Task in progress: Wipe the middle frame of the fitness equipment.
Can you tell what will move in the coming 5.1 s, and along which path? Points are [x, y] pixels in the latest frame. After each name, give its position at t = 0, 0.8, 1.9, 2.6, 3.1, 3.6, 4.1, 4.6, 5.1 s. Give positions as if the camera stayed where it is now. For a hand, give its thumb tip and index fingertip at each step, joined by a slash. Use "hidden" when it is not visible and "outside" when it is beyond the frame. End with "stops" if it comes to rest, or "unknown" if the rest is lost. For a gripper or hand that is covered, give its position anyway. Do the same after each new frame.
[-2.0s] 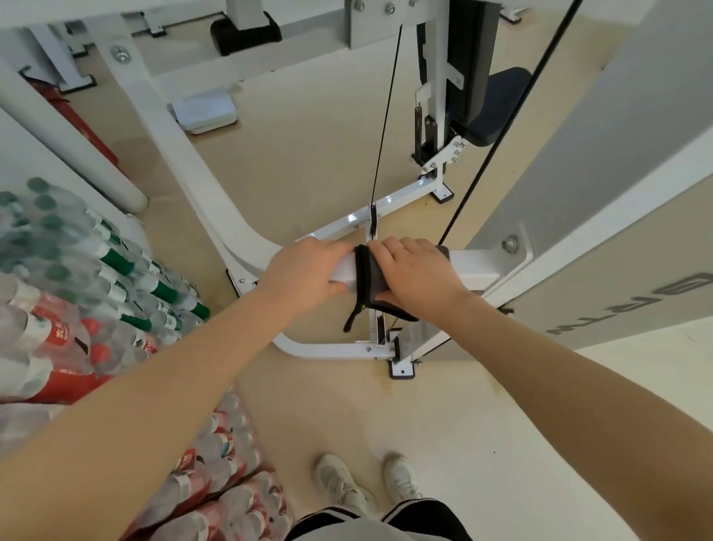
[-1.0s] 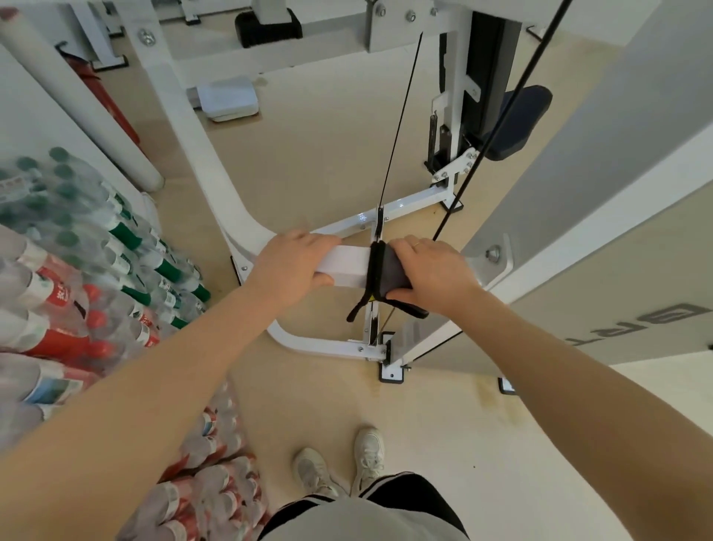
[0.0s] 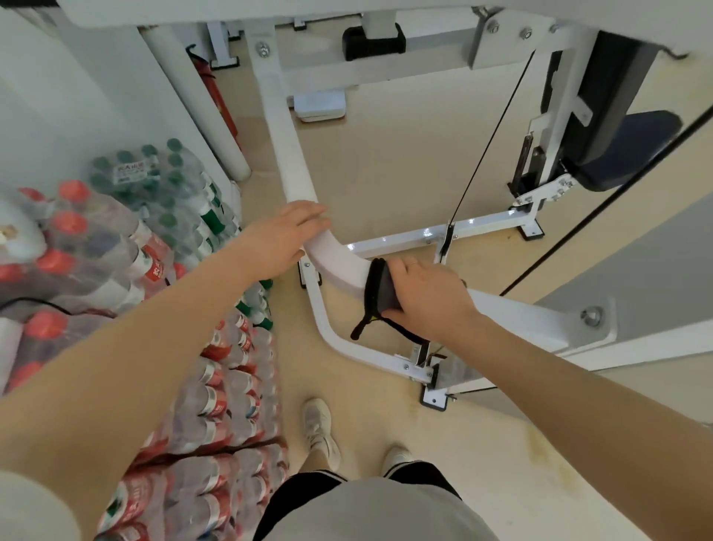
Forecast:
gray cloth with black trim: [385, 290] [300, 207] [272, 136] [272, 117] [277, 122] [286, 160] [325, 261] [488, 317] [473, 313]
left hand: [301, 245]/[327, 213] [259, 193]/[305, 165] [221, 142]/[241, 106] [244, 102]/[270, 73] [249, 114]/[274, 77] [256, 134]/[289, 101] [294, 219]/[323, 218] [381, 295]/[387, 259] [381, 295]/[387, 259]
right hand: [376, 302]/[390, 264] [294, 216]/[320, 193] [272, 147]/[290, 101] [268, 126]/[288, 84] [268, 123]/[291, 114] [273, 162]/[297, 148] [316, 267]/[335, 245] [461, 309]/[502, 302] [455, 321]/[481, 291]

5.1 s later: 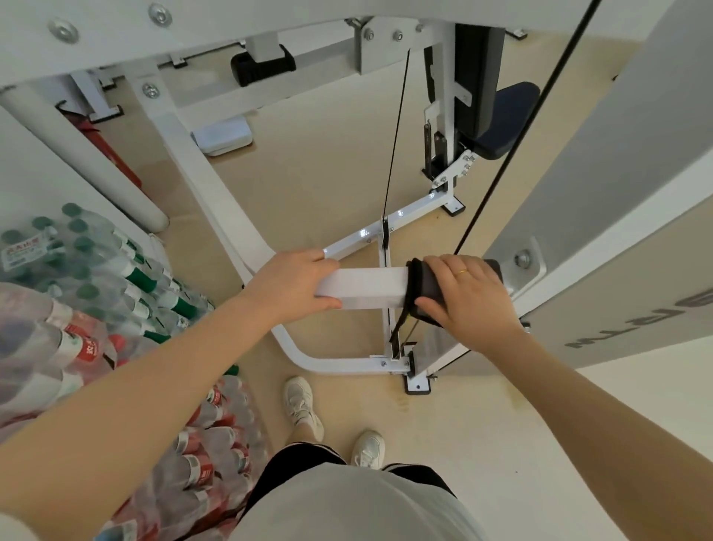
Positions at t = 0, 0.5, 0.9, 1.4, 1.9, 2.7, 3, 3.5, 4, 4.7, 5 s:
gray cloth with black trim: [430, 288] [342, 290] [354, 294] [229, 241] [195, 184] [174, 152] [203, 195] [163, 189] [66, 108] outside outside
left hand: [343, 297]/[339, 263] [308, 295]/[312, 254] [265, 276]/[264, 213] [197, 221]/[201, 168] [150, 177]/[171, 139] [155, 170]/[152, 145] [190, 165]/[184, 165] [121, 165]/[128, 168] [56, 135]/[58, 123] outside outside
right hand: [417, 300]/[431, 267] [337, 303]/[337, 259] [335, 299]/[348, 263] [219, 242]/[227, 191] [189, 180]/[193, 134] [156, 143]/[169, 116] [189, 168]/[192, 150] [171, 160]/[181, 155] [63, 42]/[26, 39] outside outside

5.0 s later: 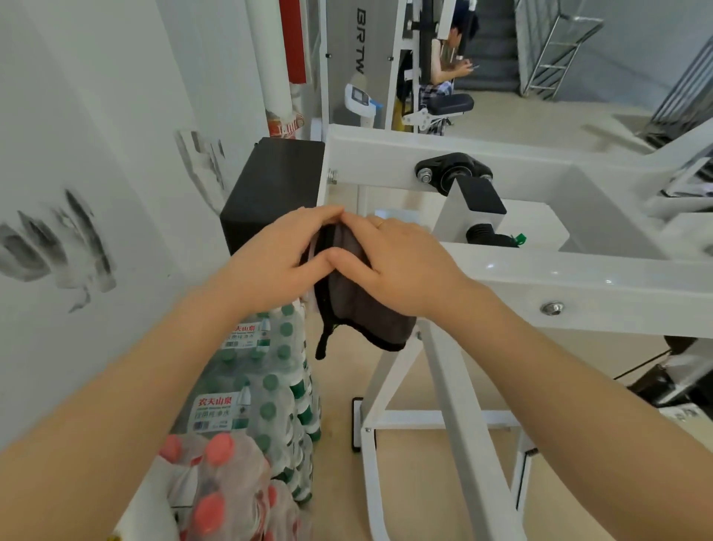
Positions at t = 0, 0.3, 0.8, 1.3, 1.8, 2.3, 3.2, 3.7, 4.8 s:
gray cloth with black trim: [356, 290] [426, 289] [490, 278] [502, 279] [550, 283] [677, 290] [705, 295] [697, 300] [439, 275]
left hand: [355, 249]/[358, 216] [366, 305]/[353, 236] [380, 304]/[354, 238] [420, 318]/[416, 250] [483, 310]/[484, 255] [554, 328]/[564, 270] [616, 320]/[632, 277] [624, 311]/[642, 271] [334, 297]/[345, 256]
right hand: [322, 246]/[335, 213] [406, 254]/[434, 234] [465, 269]/[490, 243] [474, 284]/[491, 248] [511, 280]/[520, 247] [653, 284]/[659, 254] [684, 296]/[695, 267] [684, 293]/[692, 268] [385, 291]/[413, 242]

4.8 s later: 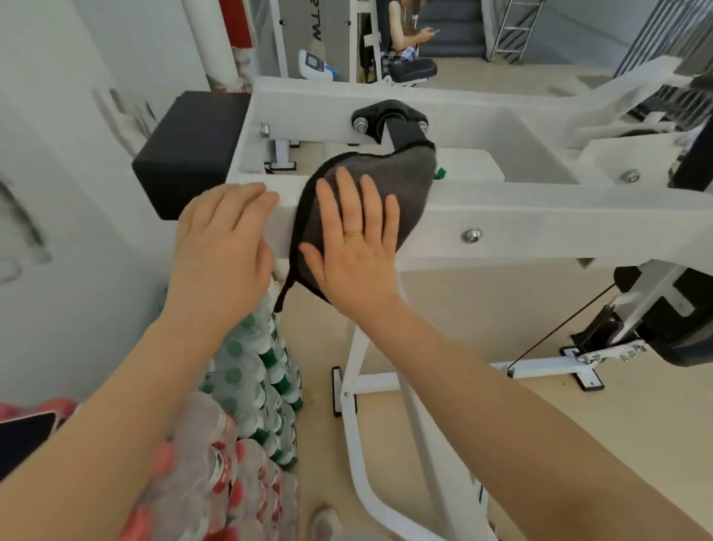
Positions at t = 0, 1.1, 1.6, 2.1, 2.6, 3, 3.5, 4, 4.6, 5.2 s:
gray cloth with black trim: [362, 212] [524, 230] [468, 226] [487, 229] [631, 224] [636, 225] [622, 221] [711, 239] outside outside
left hand: [252, 236]/[261, 196] [379, 253]/[386, 201] [386, 235]/[400, 194] [444, 237]/[449, 196] [517, 237]/[533, 200] [569, 238]/[582, 202] [571, 224]/[590, 202] [611, 237]/[642, 208] [693, 213]/[712, 201] [681, 220]/[694, 210]
right hand: [311, 233]/[332, 180] [497, 231]/[529, 193] [458, 208]/[460, 174] [491, 188]/[486, 176] [625, 213]/[647, 186] [645, 213]/[649, 190] [628, 200]/[618, 184] outside outside outside

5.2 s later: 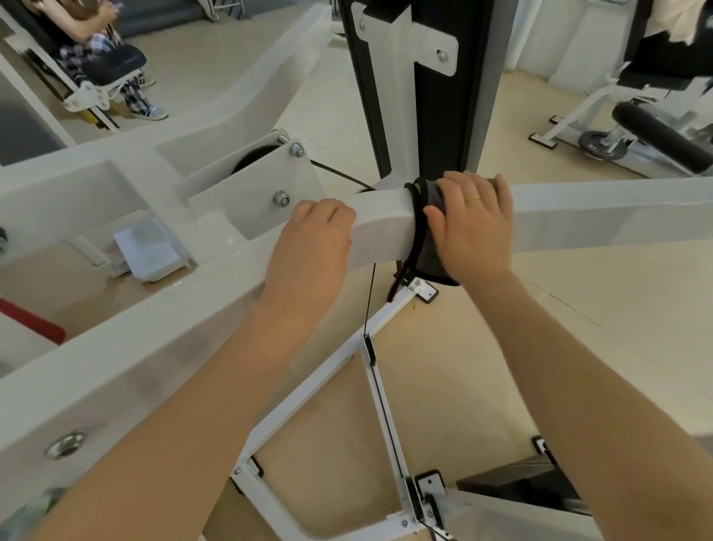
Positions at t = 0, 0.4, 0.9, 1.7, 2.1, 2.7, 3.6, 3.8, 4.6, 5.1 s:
gray cloth with black trim: [435, 232] [447, 226] [441, 223] [434, 226] [321, 259] [248, 284] [276, 315] [332, 275] [260, 340] outside
left hand: [335, 239]/[340, 223] [333, 247]/[340, 224] [337, 245]/[338, 226] [337, 241]/[342, 219] [262, 286]/[260, 252] [177, 354]/[176, 305] [101, 392]/[121, 348] [89, 413]/[126, 351] [118, 475]/[148, 407] outside
right hand: [425, 204]/[443, 187] [422, 228]/[446, 190] [408, 229]/[426, 190] [426, 175]/[426, 183] [291, 241]/[287, 214] [205, 320]/[207, 276] [243, 296]/[304, 264] [307, 249]/[356, 233] [221, 334]/[287, 282] outside

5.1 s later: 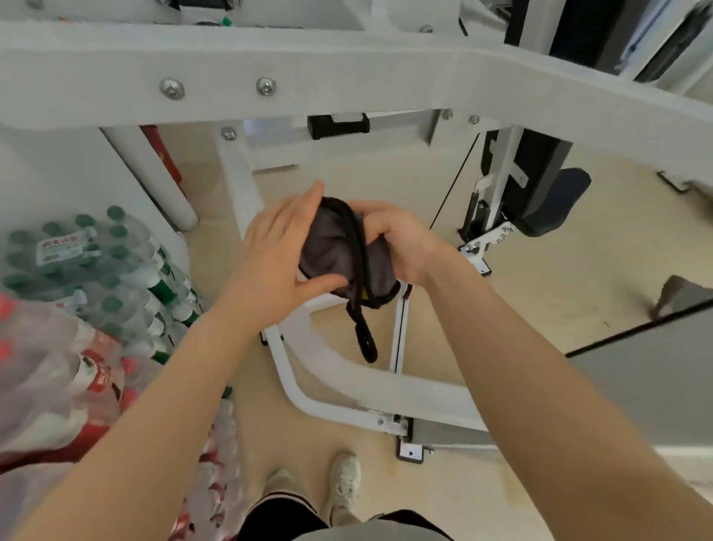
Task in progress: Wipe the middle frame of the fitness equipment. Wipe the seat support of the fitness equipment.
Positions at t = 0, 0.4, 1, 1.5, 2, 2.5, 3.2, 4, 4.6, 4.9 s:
gray cloth with black trim: [345, 254] [403, 414] outside outside outside outside outside outside outside [680, 118]
left hand: [345, 274]/[317, 181] [381, 394]/[403, 341] outside outside outside outside outside outside outside [701, 130]/[670, 133]
right hand: [361, 245]/[317, 229] [359, 425]/[352, 406] outside outside outside outside outside outside outside [706, 66]/[681, 50]

